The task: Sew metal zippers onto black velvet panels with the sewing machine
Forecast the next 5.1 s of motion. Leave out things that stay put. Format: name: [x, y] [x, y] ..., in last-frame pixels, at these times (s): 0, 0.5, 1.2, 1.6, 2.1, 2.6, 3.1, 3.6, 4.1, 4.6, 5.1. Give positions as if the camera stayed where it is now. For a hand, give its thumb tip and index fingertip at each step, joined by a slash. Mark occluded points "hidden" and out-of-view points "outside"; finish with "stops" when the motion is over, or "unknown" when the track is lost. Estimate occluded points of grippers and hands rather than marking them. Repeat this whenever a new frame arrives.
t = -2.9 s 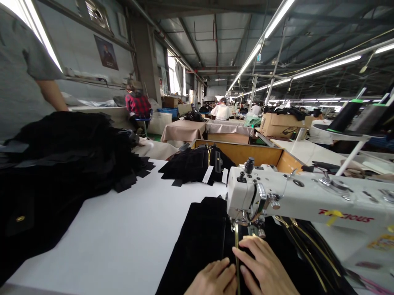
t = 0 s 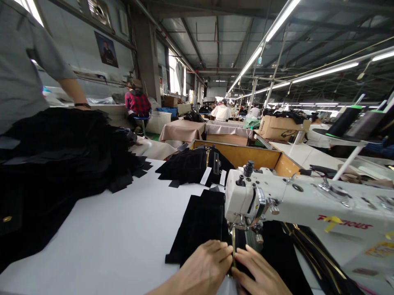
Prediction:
black velvet panel with gold zipper: [222, 231] [220, 219] [219, 219] [218, 218] [219, 218] [219, 218] [218, 218] [219, 220] [219, 220] [219, 217] [219, 214]
left hand: [229, 268]/[236, 264] [226, 250]/[231, 252] [220, 249]/[232, 246] [217, 254]/[229, 256] [222, 258]/[227, 263] [216, 255]/[228, 258] [220, 257]/[229, 261] [226, 262]/[227, 267] [225, 259]/[233, 267] [224, 249]/[233, 257] [220, 246]/[229, 253]
right hand: [246, 278]/[232, 271] [247, 258]/[230, 250] [246, 261]/[230, 258] [243, 267]/[229, 263] [253, 264]/[236, 264] [244, 254]/[236, 257] [240, 249]/[233, 257] [254, 253]/[242, 255] [246, 258]/[234, 257] [248, 252]/[232, 246] [239, 245]/[233, 247]

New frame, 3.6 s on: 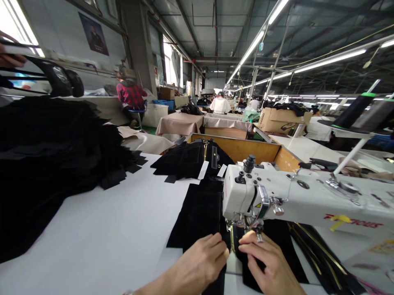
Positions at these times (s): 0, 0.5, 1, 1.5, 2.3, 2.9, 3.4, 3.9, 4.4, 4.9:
left hand: [223, 259]/[225, 264] [222, 256]/[230, 265] [221, 246]/[231, 254] [218, 243]/[226, 250] [228, 248]/[223, 256] [219, 244]/[227, 251] [223, 246]/[225, 255] [228, 249]/[226, 256] [227, 254]/[224, 256] [214, 243]/[224, 251]
right hand: [252, 250]/[240, 253] [244, 255]/[232, 255] [246, 248]/[230, 243] [237, 241]/[230, 243] [250, 236]/[242, 237] [239, 240]/[233, 242] [243, 238]/[236, 239] [242, 243]/[236, 238] [242, 239]/[235, 238] [236, 236]/[234, 233]

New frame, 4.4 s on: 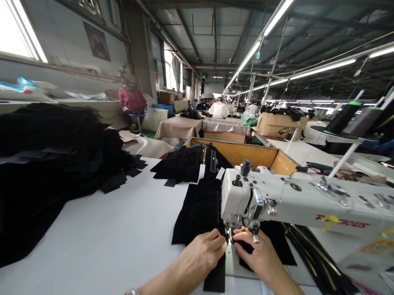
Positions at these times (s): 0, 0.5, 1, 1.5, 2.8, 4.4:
black velvet panel with gold zipper: [215, 214] [215, 213] [214, 209] [215, 208] [212, 210] [171, 259]
left hand: [225, 257]/[222, 258] [212, 246]/[222, 253] [221, 244]/[225, 251] [222, 245]/[223, 254] [223, 252]/[227, 250] [166, 265]/[170, 260]
right hand: [240, 242]/[233, 241] [234, 238]/[232, 236] [240, 234]/[234, 233] [240, 238]/[229, 239] [239, 232]/[235, 237] [241, 262]/[235, 245]

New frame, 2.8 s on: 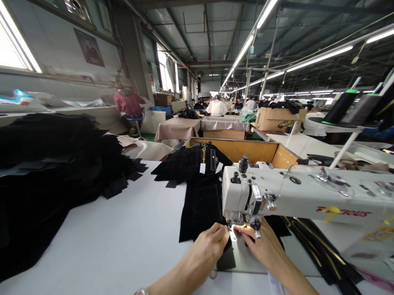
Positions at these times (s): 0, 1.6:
black velvet panel with gold zipper: [214, 208] [175, 259]
left hand: [227, 248]/[231, 247] [170, 265]/[175, 259]
right hand: [242, 228]/[238, 233] [244, 258]/[239, 241]

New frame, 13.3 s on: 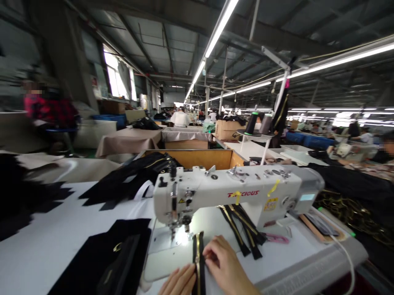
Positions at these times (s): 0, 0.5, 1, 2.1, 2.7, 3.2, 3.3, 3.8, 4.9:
black velvet panel with leather tab: [108, 262] [108, 262] [108, 262] [116, 273] [114, 268] [113, 269] [111, 270] [110, 265] [108, 264]
gold metal zipper on black tape: [198, 264] [197, 272] [183, 277] [176, 270] [174, 270] [174, 270] [174, 270] [174, 266] [174, 264]
right hand: [213, 262]/[205, 260] [208, 262]/[205, 269] [195, 270]/[180, 265] [186, 272]/[169, 263] [187, 272]/[170, 262] [187, 271]/[170, 260] [187, 271]/[170, 258] [187, 264]/[174, 253] [187, 261]/[174, 251]

